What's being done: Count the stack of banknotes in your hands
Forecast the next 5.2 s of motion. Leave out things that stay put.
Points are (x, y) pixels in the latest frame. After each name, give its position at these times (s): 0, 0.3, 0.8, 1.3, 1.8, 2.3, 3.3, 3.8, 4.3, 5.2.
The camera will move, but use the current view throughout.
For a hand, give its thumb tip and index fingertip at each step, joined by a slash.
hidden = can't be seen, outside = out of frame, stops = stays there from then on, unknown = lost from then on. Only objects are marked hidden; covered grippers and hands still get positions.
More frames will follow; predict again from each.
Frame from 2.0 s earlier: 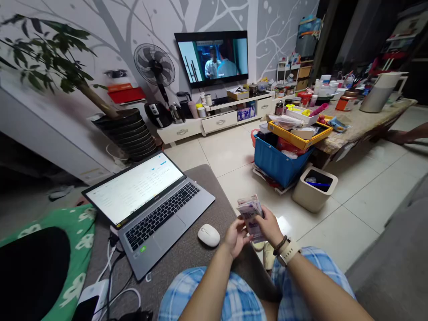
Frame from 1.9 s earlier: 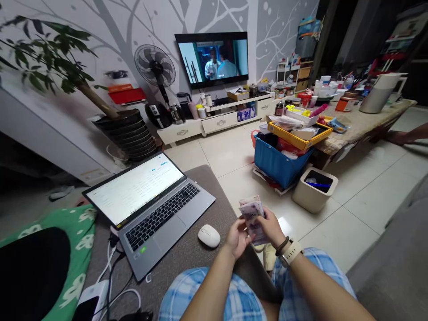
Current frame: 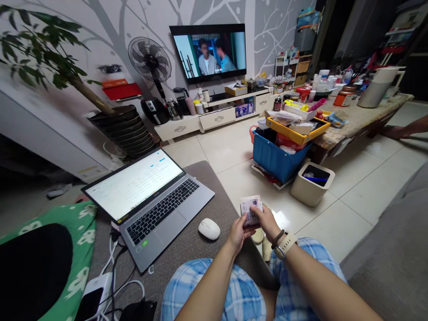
stack of purple banknotes: (251, 210) (252, 211) (248, 210) (246, 210) (244, 210) (244, 210) (246, 221) stops
left hand: (247, 212)/(253, 215) (251, 214)/(255, 220) (245, 213)/(250, 214) (246, 213)/(248, 214) (239, 210)/(247, 212) (238, 212)/(246, 212) (239, 211)/(248, 210) (237, 212)/(246, 211) (238, 211)/(246, 211) (244, 210)/(247, 210)
right hand: (251, 205)/(250, 207) (255, 202)/(252, 205) (253, 206)/(255, 204) (254, 205)/(259, 210) (254, 207)/(256, 210) (253, 207)/(254, 210) unknown

